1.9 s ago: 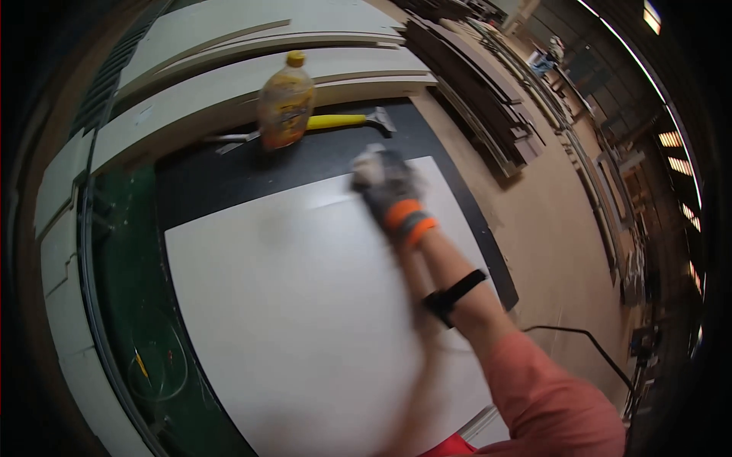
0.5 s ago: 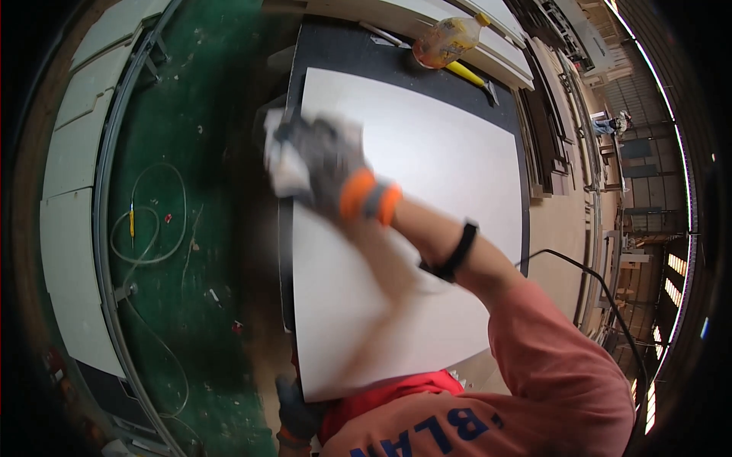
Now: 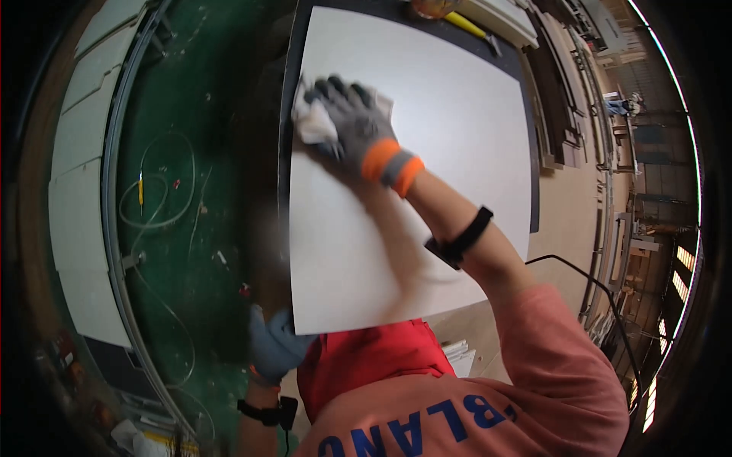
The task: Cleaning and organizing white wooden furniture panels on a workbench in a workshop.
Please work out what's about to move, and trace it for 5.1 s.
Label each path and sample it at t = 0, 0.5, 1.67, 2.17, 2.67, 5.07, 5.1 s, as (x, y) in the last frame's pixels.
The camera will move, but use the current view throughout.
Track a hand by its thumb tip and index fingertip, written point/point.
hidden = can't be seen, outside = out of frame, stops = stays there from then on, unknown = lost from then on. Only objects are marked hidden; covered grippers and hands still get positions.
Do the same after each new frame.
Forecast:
square white wooden panel: (406, 171) (408, 181) (403, 176) (403, 168) (343, 130) (387, 166) (387, 166)
white cleaning cloth: (320, 118) (375, 342) (336, 316) (533, 267) (490, 241) (425, 237) (415, 242)
left hand: (293, 313)/(315, 298) (246, 306)/(285, 290) (244, 297)/(256, 278) (299, 309)/(298, 277) (85, 378)/(42, 332) (191, 229)/(201, 218) (191, 218)/(200, 204)
right hand: (314, 159)/(312, 108) (385, 345)/(370, 325) (336, 327)/(337, 288) (526, 275)/(529, 264) (483, 255)/(483, 238) (450, 242)/(468, 216) (429, 248)/(452, 216)

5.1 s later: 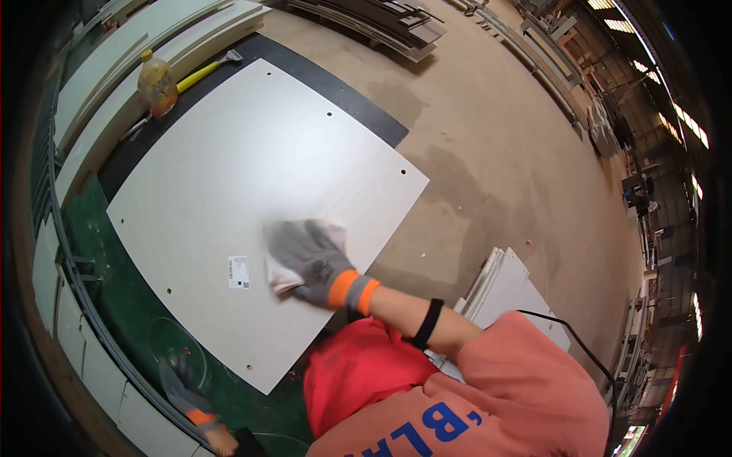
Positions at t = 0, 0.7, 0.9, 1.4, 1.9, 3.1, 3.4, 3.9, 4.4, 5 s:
white cleaning cloth: (288, 263) (313, 207) (250, 121) (310, 196) (265, 99) (232, 232) (247, 92) (218, 107) (260, 64) (258, 68)
plastic bottle with yellow cap: (158, 86) (158, 86) (158, 86) (156, 90) (189, 105) (149, 163) (141, 117) (143, 108) stops
left hand: (167, 366)/(171, 354) (85, 263)/(83, 253) (125, 142)/(108, 141) (162, 98)/(138, 93) (170, 122)/(175, 92) (150, 187)/(134, 149) (142, 140)/(124, 123) (152, 112)/(129, 116) (127, 282)/(111, 275) (246, 385)/(243, 389)
right hand: (306, 255)/(296, 217) (322, 222)/(296, 188) (251, 134)/(238, 106) (334, 210)/(287, 210) (269, 110)/(257, 92) (245, 242)/(212, 219) (242, 107)/(242, 83) (218, 118)/(212, 96) (257, 79)/(262, 57) (257, 77)/(263, 55)

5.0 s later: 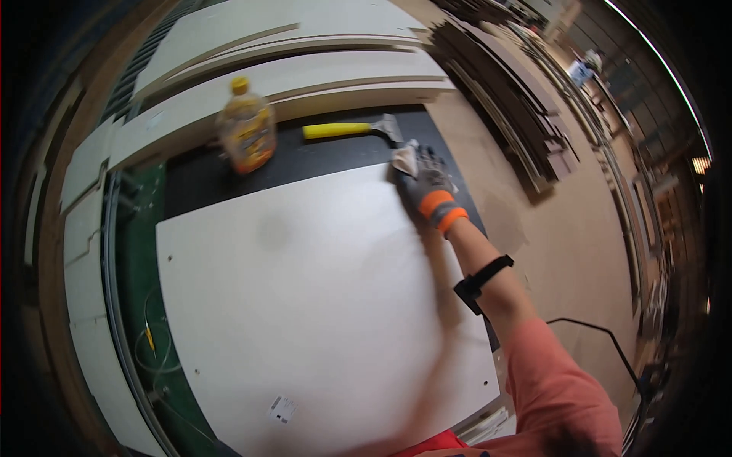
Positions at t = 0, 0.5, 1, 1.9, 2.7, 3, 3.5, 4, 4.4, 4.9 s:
square white wooden panel: (320, 303) (320, 303) (320, 303) (320, 303) (329, 316) (323, 319) (326, 321) (318, 309) (315, 313) (331, 319)
white cleaning cloth: (406, 160) (202, 225) (240, 454) outside (323, 390) (319, 409) (379, 360) (404, 204) (326, 236) (273, 266)
left hand: (224, 440)/(216, 434) (249, 442)/(262, 450) (231, 451)/(240, 443) (199, 440)/(221, 435) (223, 432)/(240, 420) (221, 429)/(236, 419) (212, 432)/(226, 422) (218, 406)/(213, 395) (212, 387)/(210, 378) (192, 412)/(193, 403)
right hand: (400, 173)/(419, 146) (202, 242)/(201, 201) (251, 452)/(209, 443) outside (319, 402)/(316, 369) (318, 416)/(306, 386) (368, 374)/(388, 338) (396, 217)/(413, 184) (309, 250)/(331, 213) (249, 285)/(261, 249)

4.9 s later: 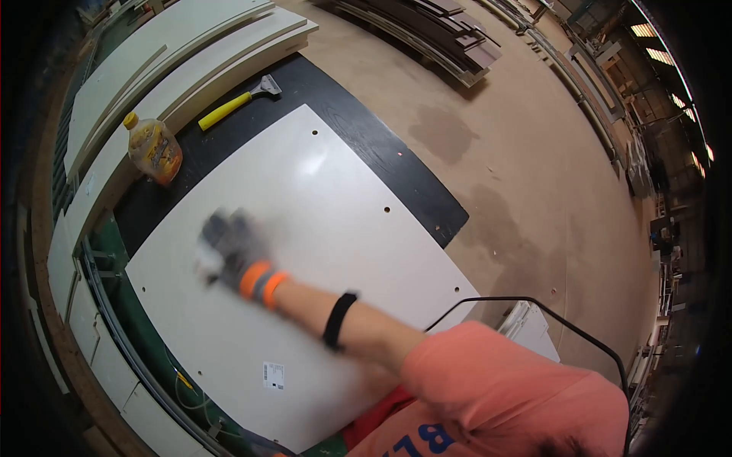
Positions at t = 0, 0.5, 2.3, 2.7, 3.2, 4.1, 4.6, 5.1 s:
square white wooden panel: (292, 280) (290, 276) (270, 290) (263, 295) (269, 280) stops
white cleaning cloth: (212, 257) (410, 330) (293, 156) (350, 226) (388, 177) (124, 188) (137, 166) (141, 144)
yellow-handled scraper: (238, 103) (238, 103) (238, 103) (238, 103) (238, 103) (238, 103) (226, 111) (213, 120)
left hand: (231, 424)/(230, 417) (226, 410)/(230, 402) (336, 411)/(333, 400) (290, 404)/(285, 407) (267, 362)/(251, 381) (240, 218)/(214, 244) (240, 215)/(214, 238) (240, 228)/(212, 245)
right hand: (201, 282)/(197, 249) (398, 345)/(400, 310) (300, 170)/(280, 139) (368, 242)/(327, 228) (405, 184)/(364, 178) (130, 178)/(116, 183) (156, 163)/(123, 152) (233, 115)/(210, 114)

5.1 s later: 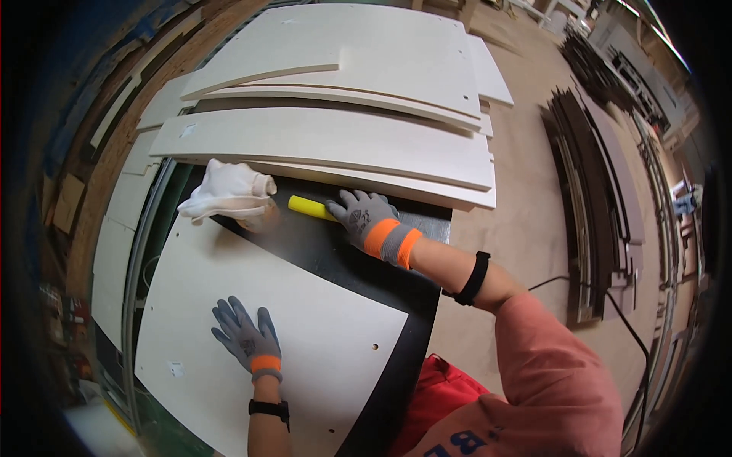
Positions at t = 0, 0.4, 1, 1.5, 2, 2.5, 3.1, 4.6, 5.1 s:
square white wooden panel: (257, 343) (257, 343) (257, 343) (257, 343) (257, 343) (257, 343) (257, 343) (272, 352) (268, 352)
yellow-handled scraper: (326, 213) (334, 250) stops
thin metal blade: hidden hidden hidden (414, 245) (414, 249) (447, 342) (454, 355) (424, 354) (425, 353)
right hand: (347, 226)/(331, 201) (313, 225)/(304, 211) (299, 205)/(297, 201) (455, 264)/(427, 253) (425, 248)/(451, 220) (461, 332)/(448, 286) (448, 325)/(431, 329) (434, 340)/(425, 346) (435, 342)/(425, 346)

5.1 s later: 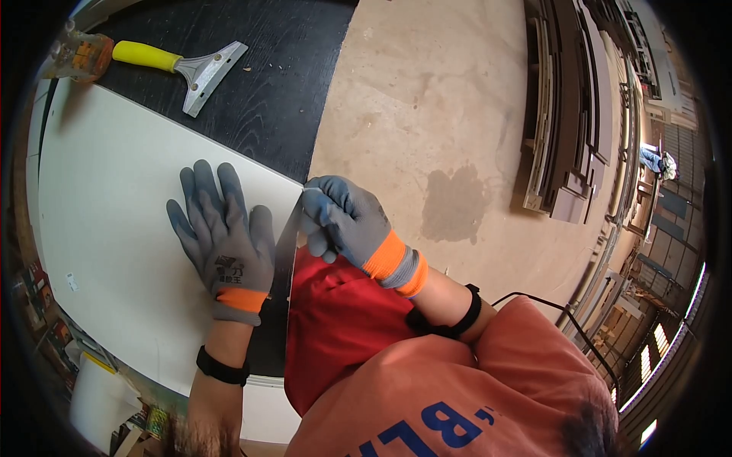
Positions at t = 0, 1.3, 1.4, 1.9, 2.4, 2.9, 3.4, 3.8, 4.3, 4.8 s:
square white wooden panel: (149, 228) (138, 239) (137, 238) (168, 197) (163, 261) (151, 246) (155, 292) (136, 375) (134, 380) (168, 399)
thin metal blade: (292, 223) (297, 167) (294, 163) (238, 95) (200, 47) hidden hidden hidden hidden hidden
left hand: (248, 228)/(222, 177) (237, 222)/(199, 176) (230, 229)/(192, 186) (165, 369)/(168, 370) (194, 378)/(210, 368) (217, 363)/(219, 353) (241, 398)/(253, 382) (230, 429)/(234, 415) (197, 425)/(195, 413) (215, 427)/(210, 418)
right hand: (321, 201)/(306, 205) (322, 158)/(313, 133) (318, 137)/(308, 109) (245, 21)/outside (245, 181)/(233, 143) (204, 96)/(212, 97) (129, 124)/(133, 136) (72, 336)/(76, 322) (83, 380)/(80, 363) (131, 414)/(126, 403)

